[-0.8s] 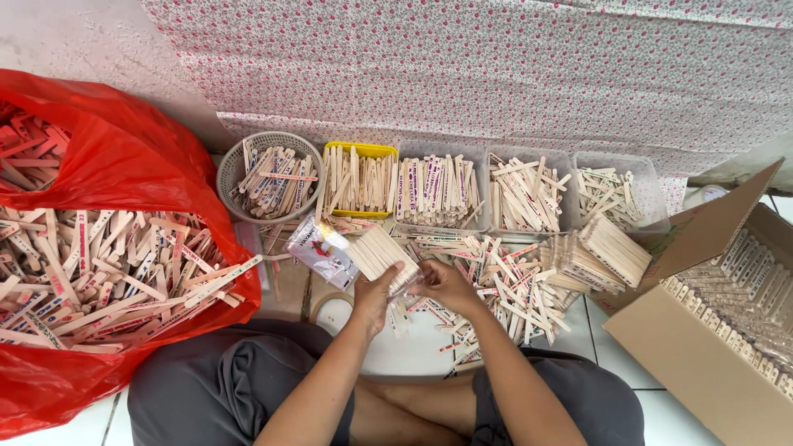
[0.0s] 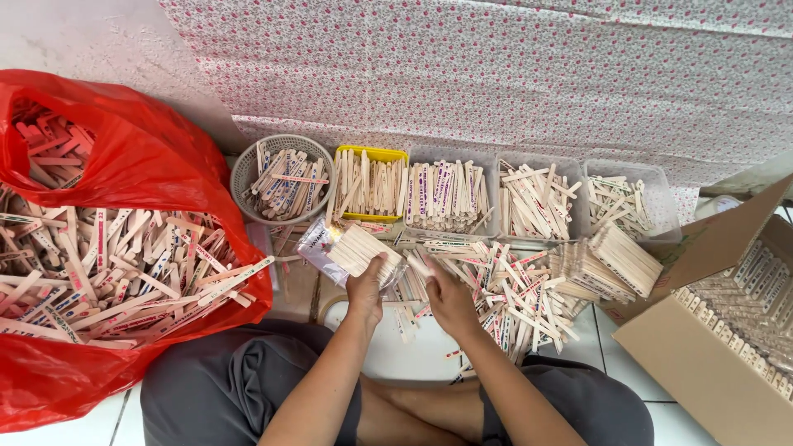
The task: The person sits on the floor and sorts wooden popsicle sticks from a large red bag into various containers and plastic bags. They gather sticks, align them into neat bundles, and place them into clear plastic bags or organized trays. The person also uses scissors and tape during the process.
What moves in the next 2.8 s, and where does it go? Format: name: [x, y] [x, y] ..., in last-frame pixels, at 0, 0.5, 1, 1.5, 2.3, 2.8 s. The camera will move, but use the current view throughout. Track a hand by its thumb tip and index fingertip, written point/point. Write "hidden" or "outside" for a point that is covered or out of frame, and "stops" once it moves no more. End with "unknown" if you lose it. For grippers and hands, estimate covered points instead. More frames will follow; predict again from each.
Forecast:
single wooden popsicle stick: [420, 264] [397, 276] [400, 282] [396, 283] [410, 281] [410, 280]
left hand: [387, 250]/[372, 253] [387, 249]/[369, 251] [396, 256]/[375, 249] [394, 258]/[374, 252] [391, 255]/[377, 255] [400, 260]/[388, 256]
right hand: [432, 283]/[424, 267] [416, 294]/[409, 282] [423, 298]/[403, 285] [420, 300]/[402, 287] [422, 297]/[412, 285] [418, 291]/[411, 278]

